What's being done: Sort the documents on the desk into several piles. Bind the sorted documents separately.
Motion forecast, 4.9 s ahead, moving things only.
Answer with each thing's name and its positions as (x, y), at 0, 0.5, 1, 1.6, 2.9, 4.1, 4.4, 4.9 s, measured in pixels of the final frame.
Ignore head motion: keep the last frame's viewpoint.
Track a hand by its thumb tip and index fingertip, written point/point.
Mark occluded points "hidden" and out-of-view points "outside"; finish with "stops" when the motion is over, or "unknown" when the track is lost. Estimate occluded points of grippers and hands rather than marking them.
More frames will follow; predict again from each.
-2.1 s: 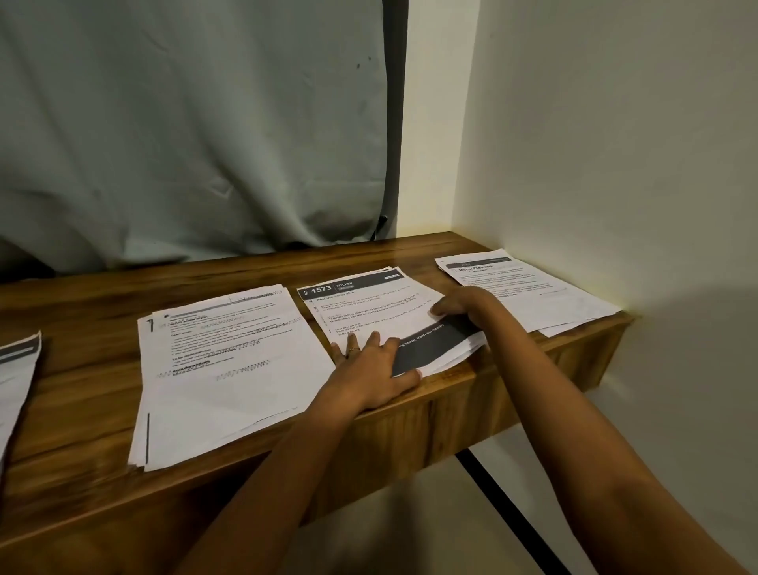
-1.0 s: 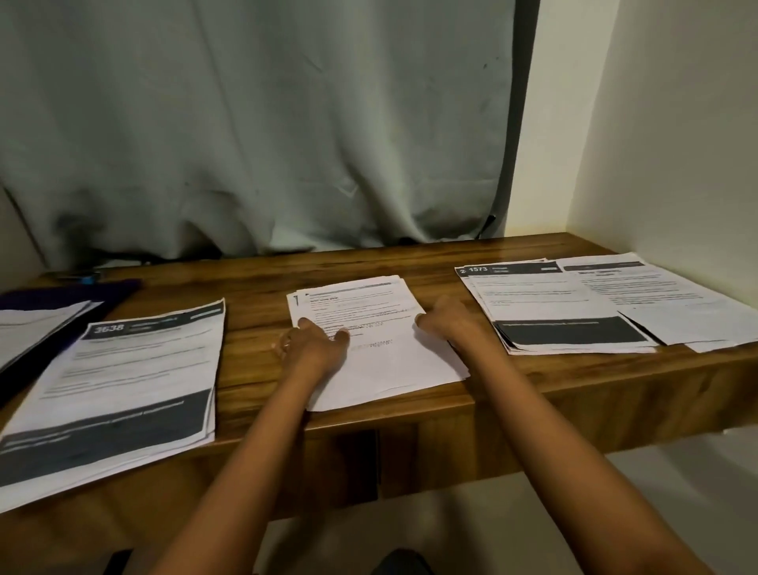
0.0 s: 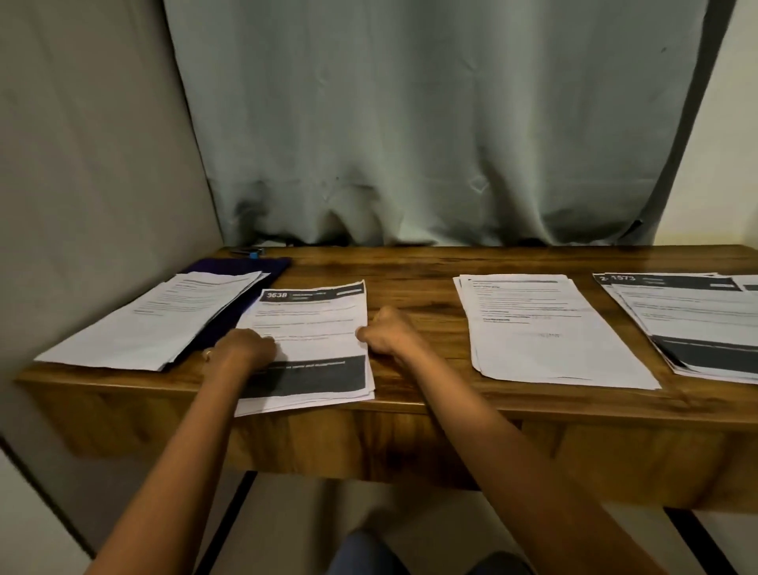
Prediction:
paper stack with dark header 3638: (310, 341) (366, 325) (364, 310) stops
stack of mixed printed pages: (160, 318) (160, 318) (160, 318) (169, 314) (259, 198) (251, 237) (228, 251) (216, 329)
left hand: (266, 339)/(240, 340) (323, 330)/(312, 328) (263, 315)/(232, 288) (187, 342)/(182, 336) (177, 195)/(177, 191) (188, 272)/(181, 266) (155, 274)/(155, 267) (147, 342)/(141, 335)
right hand: (358, 334)/(357, 332) (404, 330)/(406, 324) (366, 305)/(375, 287) (246, 324)/(247, 322) (301, 218)/(294, 193) (286, 264)/(281, 252) (269, 317)/(277, 290) (302, 362)/(302, 343)

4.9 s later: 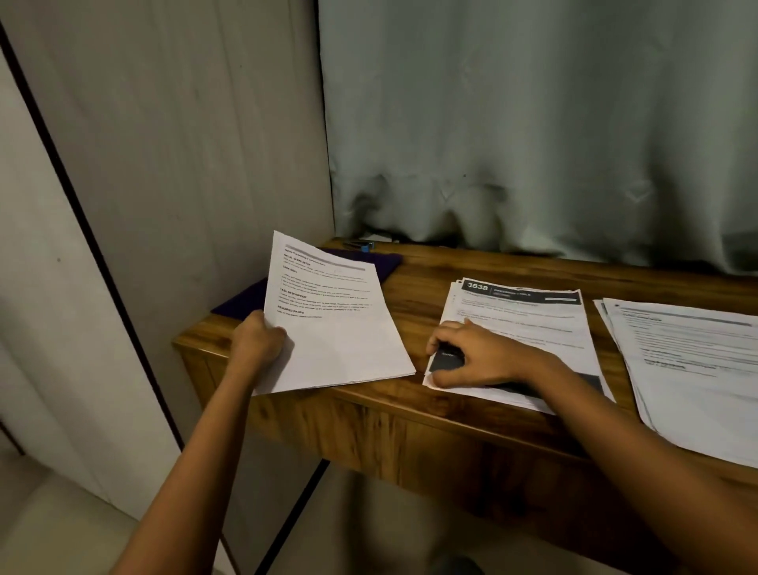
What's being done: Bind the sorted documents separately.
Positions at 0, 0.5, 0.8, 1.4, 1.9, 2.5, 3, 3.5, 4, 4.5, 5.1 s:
stack of mixed printed pages: (328, 318) (337, 338) (340, 339) (349, 347) (350, 348) (352, 348) (348, 343) (352, 353) stops
left hand: (281, 327)/(275, 319) (284, 338)/(273, 335) (293, 317)/(268, 302) (347, 289)/(339, 278) (342, 290)/(336, 275) (327, 290)/(328, 271) (328, 289)/(330, 258) (318, 278)/(323, 280) (316, 289)/(330, 278) (320, 292)/(330, 274) (322, 288)/(328, 271)
right hand: (429, 375)/(427, 353) (403, 301)/(404, 288) (375, 306)/(384, 292) (374, 316)/(387, 288) (375, 316)/(386, 289) (377, 318)/(380, 295) (383, 310)/(375, 296) (383, 316)/(385, 289) (372, 292)/(384, 290) (382, 297)/(389, 289) (384, 294)/(385, 290)

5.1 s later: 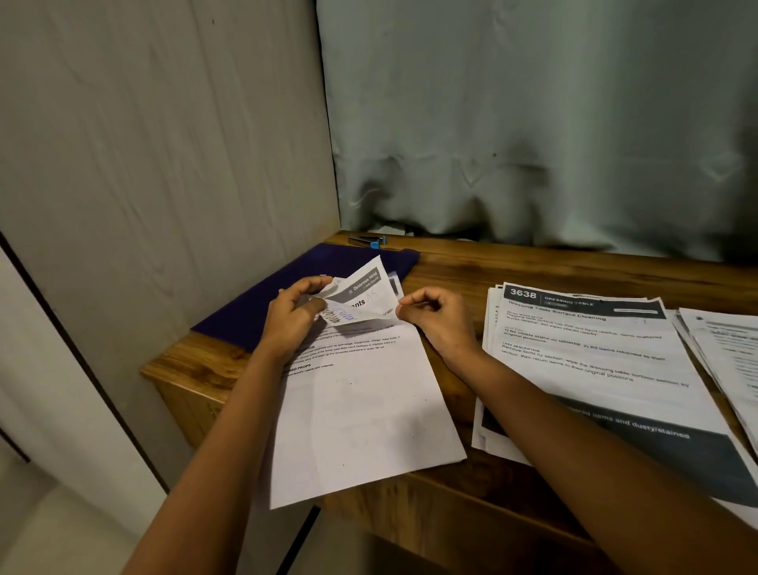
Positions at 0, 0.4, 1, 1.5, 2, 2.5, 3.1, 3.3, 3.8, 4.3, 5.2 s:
stack of mixed printed pages: (359, 385) (359, 384) (358, 385) (359, 383) (357, 384) (356, 383) (358, 379) (358, 379) (348, 385) (348, 383) (332, 453)
sheet with dark header 2641: hidden hidden hidden hidden hidden hidden hidden hidden (419, 315) (459, 146) (356, 317)
left hand: (320, 300)/(329, 279) (321, 285)/(331, 275) (321, 305)/(329, 295) (311, 300)/(324, 287) (304, 284)/(321, 284) (307, 279)/(326, 281) (318, 281)/(327, 287) (326, 298)/(325, 294) (297, 284)/(298, 283) (298, 289)/(299, 287) (192, 281)/(221, 283)
right hand: (397, 308)/(398, 302) (390, 307)/(390, 303) (404, 309)/(401, 297) (389, 303)/(400, 292) (366, 341)/(391, 292) (376, 303)/(378, 305) (395, 307)/(394, 309) (397, 291)/(393, 309) (419, 262)/(402, 278) (524, 116)/(531, 61) (415, 285)/(418, 250)

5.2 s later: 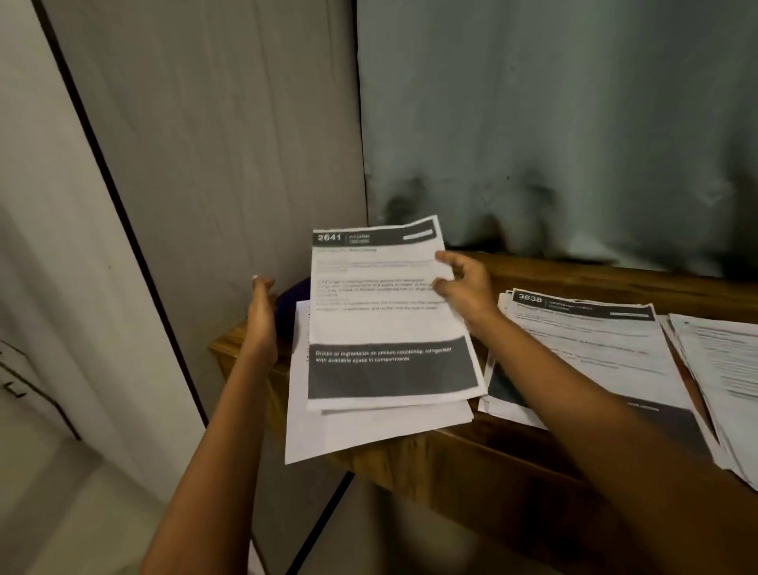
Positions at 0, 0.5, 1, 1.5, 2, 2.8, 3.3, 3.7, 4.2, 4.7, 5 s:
stack of mixed printed pages: (361, 421) (367, 370) (376, 367) (381, 371) (382, 372) (381, 374) (380, 368) (372, 369) stops
sheet with dark header 2641: (385, 311) (365, 364) (373, 361) (377, 369) (378, 369) (378, 371) (375, 367) (366, 369) stops
white text sheet with thin gray header: hidden hidden hidden hidden hidden (411, 295) (419, 295) (430, 294) (516, 191) (517, 224) (515, 232)
left hand: (258, 275)/(276, 279) (321, 318)/(295, 292) (366, 268)/(363, 262) (335, 265)/(356, 285) (349, 278)/(359, 263) (341, 274)/(357, 282) (344, 271)/(355, 264) (345, 262)/(359, 283) (366, 275)/(364, 295) (363, 276)/(363, 292) (358, 274)/(361, 290)
right hand: (434, 285)/(438, 257) (396, 330)/(409, 295) (404, 335)/(410, 304) (399, 326)/(425, 296) (408, 327)/(405, 302) (421, 310)/(432, 302) (429, 294)/(431, 295) (466, 260)/(468, 261) (603, 158)/(606, 160) (597, 196)/(595, 199) (592, 211)/(592, 213)

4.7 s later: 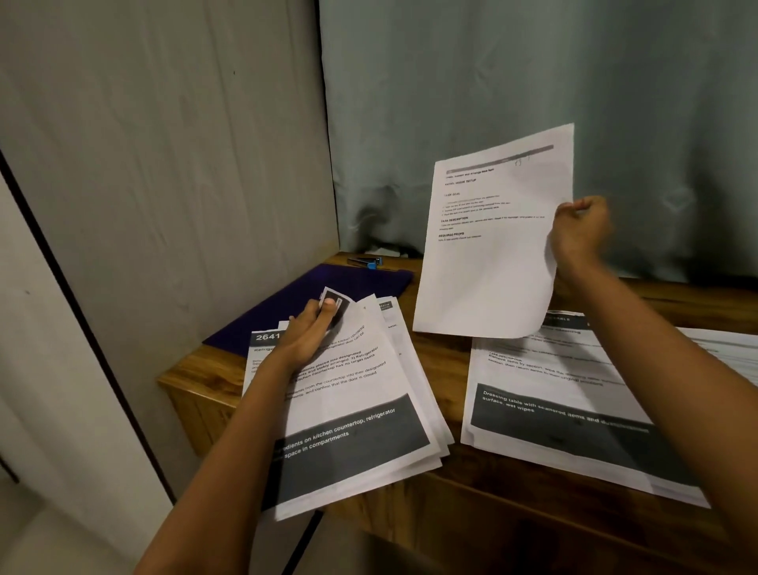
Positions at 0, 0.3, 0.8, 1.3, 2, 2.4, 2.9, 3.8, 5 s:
sheet with dark header 2641: (339, 395) (338, 395) (334, 395) (323, 391) (344, 384) (339, 392) (340, 391) (334, 390) (331, 395)
white text sheet with thin gray header: (493, 235) (491, 244) (451, 293) (399, 341) (413, 384) hidden hidden hidden hidden
sheet with QR code and photo: hidden hidden hidden hidden hidden hidden hidden (398, 327) (497, 255)
left hand: (332, 294)/(332, 310) (326, 292)/(331, 309) (306, 298)/(316, 299) (289, 294)/(302, 291) (340, 300)/(337, 307) (351, 303)/(348, 301) (343, 286)/(348, 294) (306, 277)/(320, 288) (300, 275)/(321, 297)
right hand: (572, 206)/(571, 209) (567, 221)/(569, 223) (511, 258)/(512, 260) (426, 294)/(428, 295) (398, 335)/(395, 322) (397, 335)/(396, 317) (393, 313)/(379, 317) (396, 321)/(405, 309) (551, 263)/(566, 260)

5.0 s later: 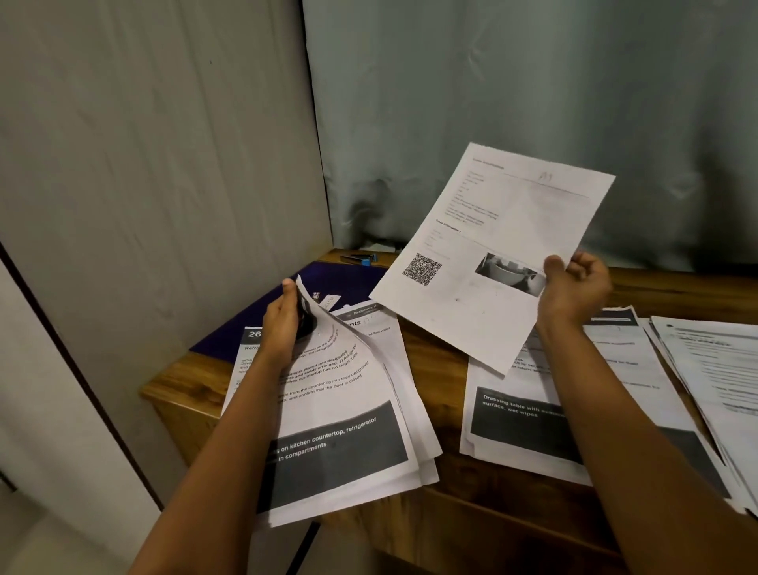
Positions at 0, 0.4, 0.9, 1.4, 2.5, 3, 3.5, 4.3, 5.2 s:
stack of mixed printed pages: (334, 403) (334, 403) (335, 402) (333, 400) (331, 402) (315, 409) (329, 394) (323, 398) (334, 220)
sheet with dark header 2641: (324, 401) (325, 401) (325, 399) (325, 398) (324, 399) (296, 400) (317, 382) (316, 395) (335, 234)
sheet with QR code and photo: (495, 249) (469, 271) (426, 302) (505, 249) (441, 286) (436, 324) (395, 337) hidden hidden
left hand: (287, 276)/(312, 298) (290, 278)/(311, 297) (303, 283)/(319, 294) (328, 302)/(332, 287) (336, 301)/(334, 308) (272, 289)/(287, 292) (298, 271)/(309, 280) (281, 336)/(222, 339) (253, 193)/(244, 191)
right hand: (551, 256)/(568, 253) (531, 253)/(544, 248) (473, 277)/(484, 268) (562, 257)/(580, 255) (494, 263)/(505, 254) (484, 298)/(489, 289) (429, 308)/(438, 296) (384, 336)/(391, 339) (413, 215)/(411, 194)

